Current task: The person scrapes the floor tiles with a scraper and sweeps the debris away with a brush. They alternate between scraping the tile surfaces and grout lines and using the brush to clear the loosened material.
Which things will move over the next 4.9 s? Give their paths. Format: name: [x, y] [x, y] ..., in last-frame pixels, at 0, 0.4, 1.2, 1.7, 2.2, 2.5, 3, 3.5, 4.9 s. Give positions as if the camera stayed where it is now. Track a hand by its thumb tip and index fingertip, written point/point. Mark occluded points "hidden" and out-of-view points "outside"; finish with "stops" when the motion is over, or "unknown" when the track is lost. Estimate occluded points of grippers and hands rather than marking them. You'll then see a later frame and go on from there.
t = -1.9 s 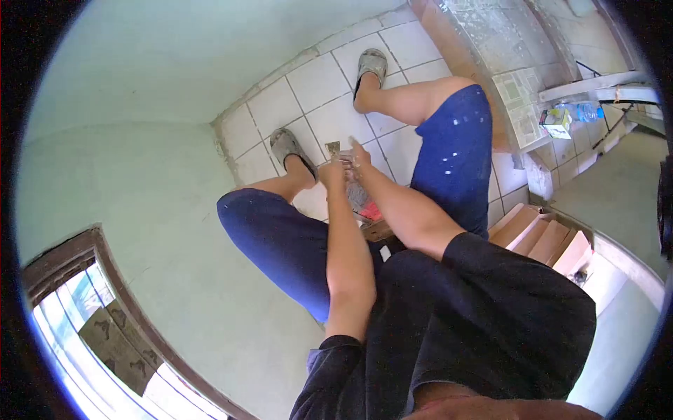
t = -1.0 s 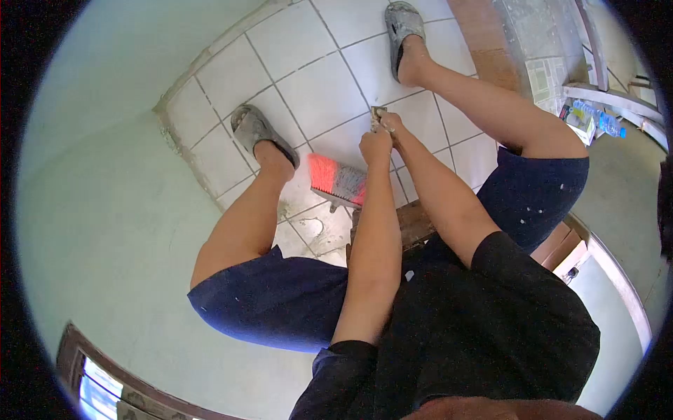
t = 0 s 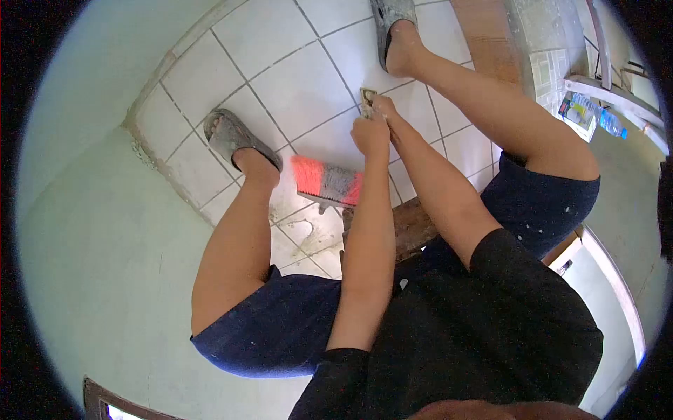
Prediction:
metal scraper: [367, 106] [365, 106] [388, 109] [395, 112] [385, 113] [369, 116] [359, 94] [267, 78] [181, 224]
pink and gray brush: [329, 184] [329, 184] [329, 184] [329, 184] [329, 184] [329, 184] [329, 184] [332, 178] [313, 108]
left hand: [375, 109]/[368, 125] [374, 109]/[366, 124] [395, 115]/[385, 127] [401, 120]/[391, 128] [392, 118]/[383, 130] [378, 119]/[375, 132] [363, 102]/[360, 117] [267, 94]/[261, 116] [175, 241]/[167, 246]
right hand: [361, 101]/[362, 101] [363, 100]/[360, 107] [386, 101]/[380, 105] [396, 101]/[389, 108] [382, 102]/[380, 106] [366, 101]/[364, 105] [356, 86]/[359, 96] [335, 209]/[319, 190] [351, 140]/[340, 119]

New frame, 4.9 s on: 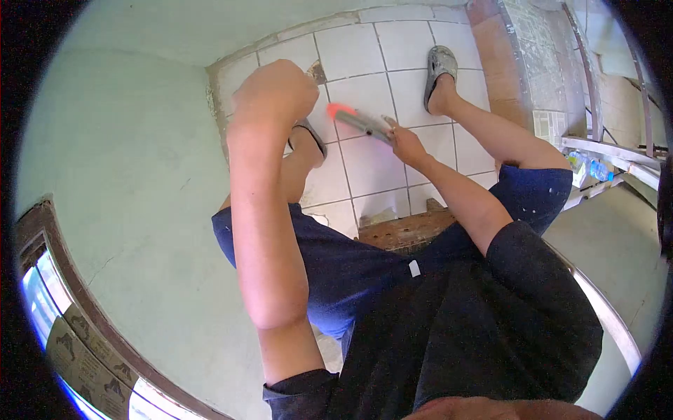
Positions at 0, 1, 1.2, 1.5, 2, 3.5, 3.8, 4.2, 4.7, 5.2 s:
metal scraper: [316, 76] [315, 75] [326, 65] [340, 65] [332, 76] [308, 71] [271, 60] [244, 69] [241, 120] [244, 134]
pink and gray brush: [363, 124] [396, 41] [396, 74] [363, 170] [416, 139] [388, 107] [367, 71] [336, 105] [323, 104] [343, 136]
left hand: [309, 77]/[281, 92] [317, 79]/[291, 95] [328, 73]/[301, 89] [340, 70]/[311, 78] [326, 81]/[298, 91] [291, 77]/[279, 83] [254, 89]/[257, 81] [238, 83]/[232, 111] [230, 140]/[227, 170] [235, 153]/[241, 168]
right hand: [392, 140]/[389, 124] [416, 59]/[417, 52] [404, 93]/[405, 90] [388, 174]/[385, 170] [416, 162]/[419, 160] [396, 122]/[395, 119] [376, 87]/[375, 86] [349, 114]/[345, 109] [329, 118]/[338, 103] [346, 145]/[358, 129]

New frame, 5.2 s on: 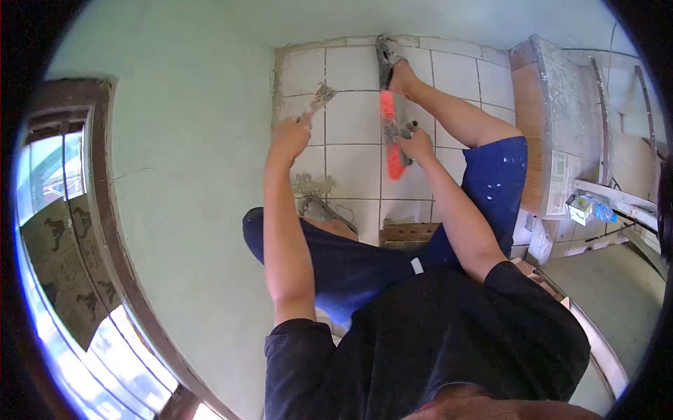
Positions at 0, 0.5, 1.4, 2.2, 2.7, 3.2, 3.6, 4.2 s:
metal scraper: [318, 102] [266, 131] [258, 152] [236, 205] [228, 216] [239, 245] [241, 221] [241, 230]
pink and gray brush: [393, 132] [379, 130] [345, 158] [345, 143] [320, 237] [295, 125] [306, 214] [282, 135]
left hand: [307, 114]/[304, 131] [262, 140]/[264, 155] [252, 162]/[253, 180] [235, 218]/[241, 229] [228, 227]/[235, 233] [237, 253]/[243, 263] [239, 233]/[244, 245] [240, 242]/[244, 254]
right hand: [395, 140]/[406, 131] [381, 155]/[386, 147] [347, 171]/[352, 159] [355, 162]/[358, 155] [331, 235]/[323, 223] [307, 136]/[308, 129] [307, 215]/[305, 213] [286, 139]/[290, 131]

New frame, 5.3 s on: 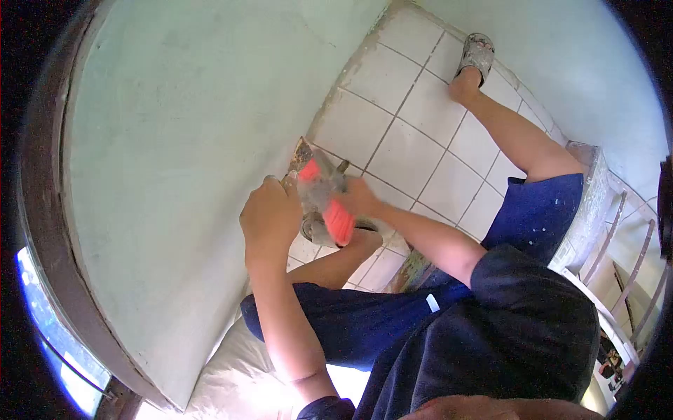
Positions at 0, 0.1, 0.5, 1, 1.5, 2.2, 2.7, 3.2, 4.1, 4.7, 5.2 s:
metal scraper: [298, 162] [296, 167] [294, 175] [292, 175] [297, 174] [290, 184] [358, 170] [409, 195] [400, 190] [401, 186] [403, 181]
pink and gray brush: [325, 195] [345, 145] [345, 109] [367, 97] [346, 179] [399, 141] [408, 128] [436, 137] [432, 140] [442, 140] [436, 165]
left hand: [291, 177]/[278, 198] [289, 182]/[277, 202] [288, 188]/[276, 206] [285, 192]/[274, 207] [289, 190]/[278, 205] [286, 199]/[274, 214] [352, 183]/[342, 182] [408, 201]/[401, 212] [403, 196]/[397, 206] [403, 192]/[397, 200] [406, 191]/[408, 197]
right hand: [333, 185]/[342, 180] [356, 156]/[368, 153] [358, 130]/[359, 127] [392, 119]/[392, 113] [358, 198]/[356, 189] [400, 167]/[403, 158] [419, 161]/[424, 153] [438, 166]/[450, 159] [435, 167]/[448, 158] [444, 167]/[453, 159] [417, 179]/[419, 181]

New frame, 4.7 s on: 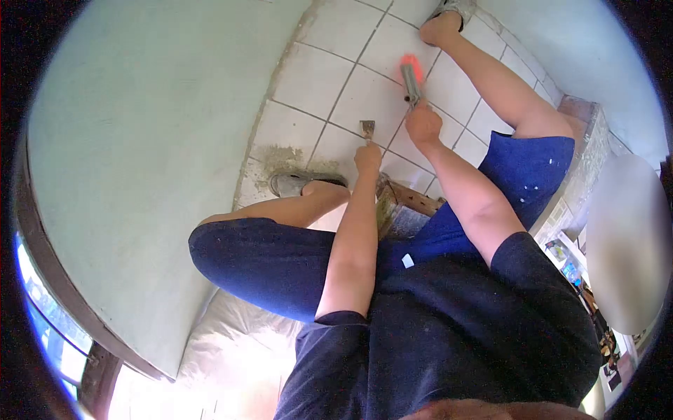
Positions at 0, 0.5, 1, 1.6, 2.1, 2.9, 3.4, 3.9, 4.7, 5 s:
metal scraper: [367, 134] [365, 128] [371, 128] [352, 134] [352, 128] [349, 135] [365, 120] [369, 132] [353, 129] [368, 129]
pink and gray brush: [412, 84] [407, 111] stops
left hand: [369, 140]/[365, 149] [368, 138]/[373, 144] [324, 131]/[290, 149] [267, 110]/[244, 120] [267, 88]/[244, 95] [282, 78]/[260, 83] [285, 80]/[261, 80] [295, 69]/[268, 67] [292, 74]/[267, 75] [282, 74]/[256, 76]
right hand: [409, 111]/[420, 102] [380, 125]/[384, 128] [365, 127]/[369, 135] [348, 132]/[349, 139] [350, 126]/[351, 130] [344, 127]/[343, 131] [362, 116]/[362, 119] [366, 123]/[366, 127] [349, 120]/[349, 127] [362, 119]/[362, 125]

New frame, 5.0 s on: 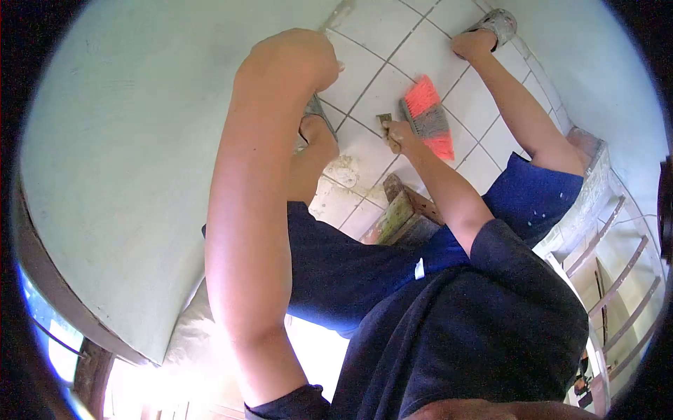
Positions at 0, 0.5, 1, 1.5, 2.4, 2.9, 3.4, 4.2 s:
metal scraper: [387, 129] [384, 133] [364, 113] [358, 110] [361, 99] [366, 100] [358, 106] [439, 122]
pink and gray brush: [427, 119] [427, 119] [427, 119] [427, 119] [427, 119] [427, 119] [427, 119] [437, 150]
left hand: [337, 62]/[303, 57] [332, 62]/[297, 57] [337, 64]/[301, 60] [299, 80]/[265, 80] [287, 99]/[257, 98] [297, 86]/[265, 87] [306, 84]/[273, 85] [336, 68]/[296, 62]
right hand: [382, 118]/[381, 124] [378, 129]/[381, 137] [361, 111]/[360, 116] [355, 106]/[355, 110] [357, 89]/[354, 95] [361, 90]/[362, 98] [354, 97]/[354, 104] [446, 68]/[438, 75]

